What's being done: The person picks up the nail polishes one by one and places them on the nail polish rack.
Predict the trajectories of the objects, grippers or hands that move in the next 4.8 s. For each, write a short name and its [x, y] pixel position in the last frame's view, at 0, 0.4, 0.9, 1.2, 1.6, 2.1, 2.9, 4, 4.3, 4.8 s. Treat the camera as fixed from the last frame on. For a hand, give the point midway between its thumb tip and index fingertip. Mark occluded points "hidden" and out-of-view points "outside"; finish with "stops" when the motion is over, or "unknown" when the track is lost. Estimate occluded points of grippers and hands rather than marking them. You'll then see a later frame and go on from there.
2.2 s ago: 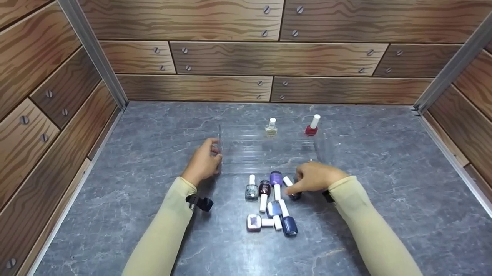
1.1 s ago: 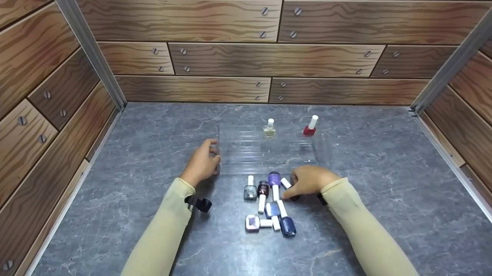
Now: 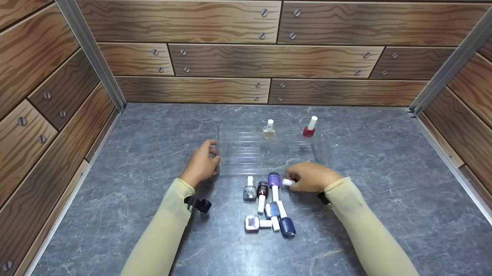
black nail polish bottle with white cap: [291, 183] [291, 181] [290, 181] [290, 179] [292, 181] [291, 180] [286, 173] [282, 141] [276, 139] [259, 133]
right hand: [299, 188] [297, 181] [295, 183] [296, 183] [297, 187] [298, 186] [298, 182] [290, 147] [284, 146] [269, 140]

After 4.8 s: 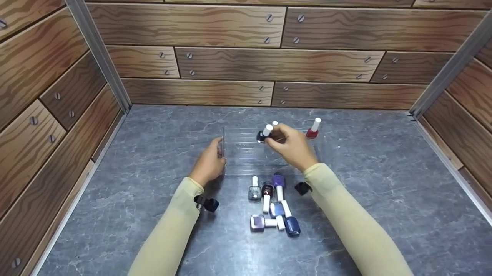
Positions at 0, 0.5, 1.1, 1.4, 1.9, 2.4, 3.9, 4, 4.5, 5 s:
black nail polish bottle with white cap: [264, 134] [244, 128] [234, 129] [230, 131] stops
right hand: [273, 141] [254, 134] [244, 135] [240, 136] [242, 136] [277, 148] [308, 166] [308, 166] [305, 170] [296, 176]

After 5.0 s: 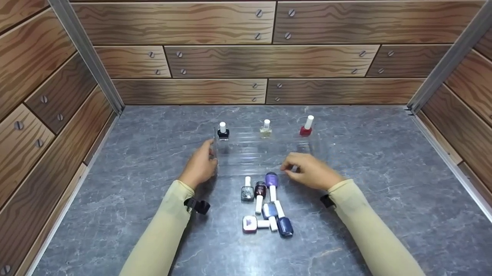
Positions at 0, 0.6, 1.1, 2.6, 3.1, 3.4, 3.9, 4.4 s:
purple nail polish bottle with white cap: [272, 183] [272, 185] [274, 185] [284, 185] stops
right hand: [290, 175] [279, 185] [282, 185] [293, 191] stops

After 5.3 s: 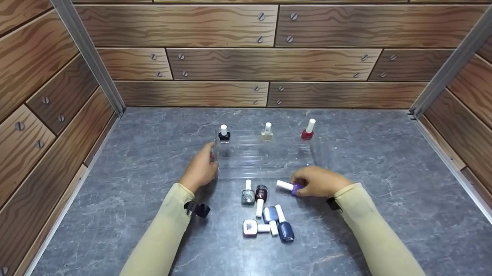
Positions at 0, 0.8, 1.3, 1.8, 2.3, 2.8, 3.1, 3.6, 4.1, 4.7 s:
purple nail polish bottle with white cap: [292, 188] [289, 170] [293, 159] [300, 151] [312, 142] [316, 139] [318, 140] [318, 141] [314, 145] [313, 145]
right hand: [300, 194] [296, 178] [299, 167] [305, 157] [317, 150] [321, 148] [322, 149] [322, 150] [318, 153] [317, 153]

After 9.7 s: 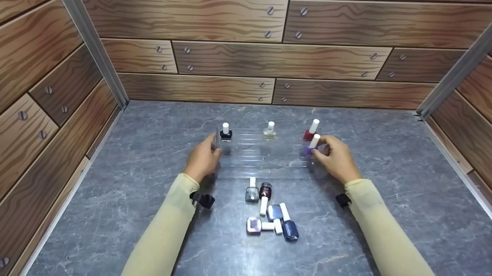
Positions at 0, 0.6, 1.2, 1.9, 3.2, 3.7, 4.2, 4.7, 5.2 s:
dark maroon glitter nail polish bottle with white cap: [265, 195] [265, 195] [265, 195] [265, 195] [265, 195] [265, 195] [270, 193] [280, 194] [280, 192]
right hand: [319, 151] [324, 152] [323, 173] [316, 173] [283, 187] [275, 195] [279, 189] [289, 195] [287, 192]

